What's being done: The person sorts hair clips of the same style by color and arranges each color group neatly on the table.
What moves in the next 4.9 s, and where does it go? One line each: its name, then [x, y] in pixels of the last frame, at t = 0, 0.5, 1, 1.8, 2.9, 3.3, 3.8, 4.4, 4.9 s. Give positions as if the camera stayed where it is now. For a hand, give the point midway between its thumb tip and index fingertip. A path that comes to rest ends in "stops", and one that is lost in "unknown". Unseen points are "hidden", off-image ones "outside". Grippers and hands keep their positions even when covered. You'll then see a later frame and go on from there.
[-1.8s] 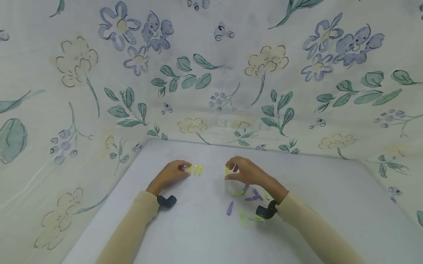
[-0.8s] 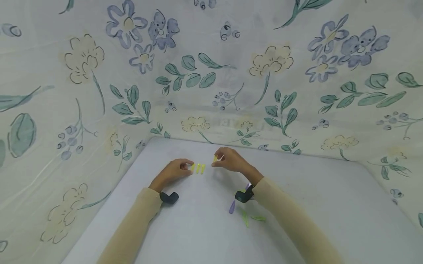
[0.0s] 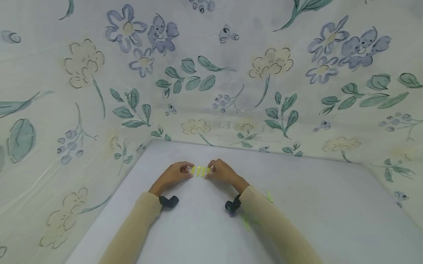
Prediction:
left hand: [188, 171] [189, 171] [189, 171] [188, 169] [231, 208] [230, 209] [227, 204] [229, 207] [229, 210]
right hand: [202, 172] [204, 173] [208, 171] [239, 178] [260, 196] stops

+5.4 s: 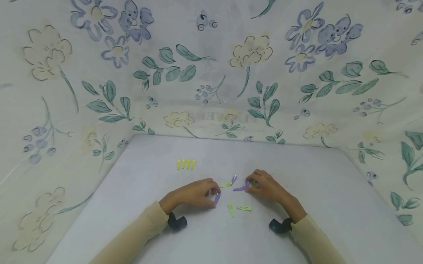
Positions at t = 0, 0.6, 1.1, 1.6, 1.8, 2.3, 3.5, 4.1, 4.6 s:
purple hair clip: [217, 198] [208, 190] [184, 175] [176, 177] stops
left hand: [213, 200] [204, 192] [179, 176] [172, 178] stops

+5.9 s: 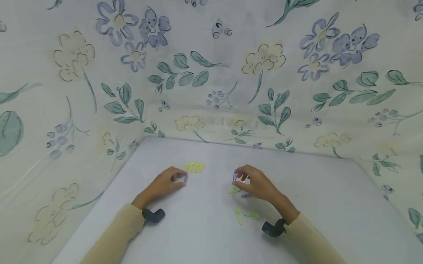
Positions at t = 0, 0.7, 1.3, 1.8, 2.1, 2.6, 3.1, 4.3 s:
purple hair clip: [235, 177] [202, 172] [194, 174] [192, 178] stops
right hand: [230, 179] [196, 174] [188, 176] [187, 180] [187, 179] [187, 179] [187, 180] [212, 176]

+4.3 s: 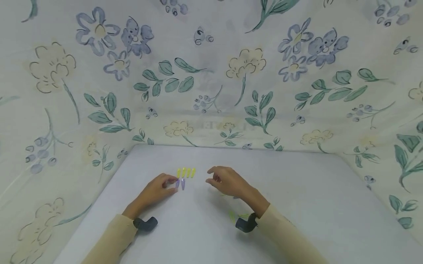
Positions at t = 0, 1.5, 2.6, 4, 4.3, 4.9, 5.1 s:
purple hair clip: hidden [240, 198] [243, 198] [246, 200] [245, 198] [244, 193] [244, 189]
right hand: [202, 179] [238, 199] [238, 201] [241, 203] [241, 201] [241, 195] [240, 193]

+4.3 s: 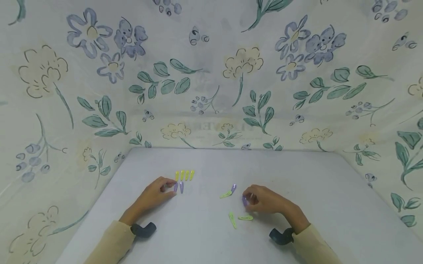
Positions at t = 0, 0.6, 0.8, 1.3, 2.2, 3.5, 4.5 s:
purple hair clip: [245, 200] [244, 195] [244, 191] [234, 186] [208, 180] [193, 184] [187, 185]
right hand: [240, 203] [241, 198] [239, 195] [230, 189] [203, 183] [187, 186] [181, 189]

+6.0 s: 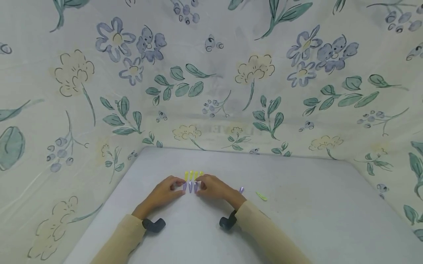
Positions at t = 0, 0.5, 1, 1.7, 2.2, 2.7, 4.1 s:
right hand: [191, 188] [199, 185] [219, 184] [238, 193] [236, 193] [235, 194] [241, 189]

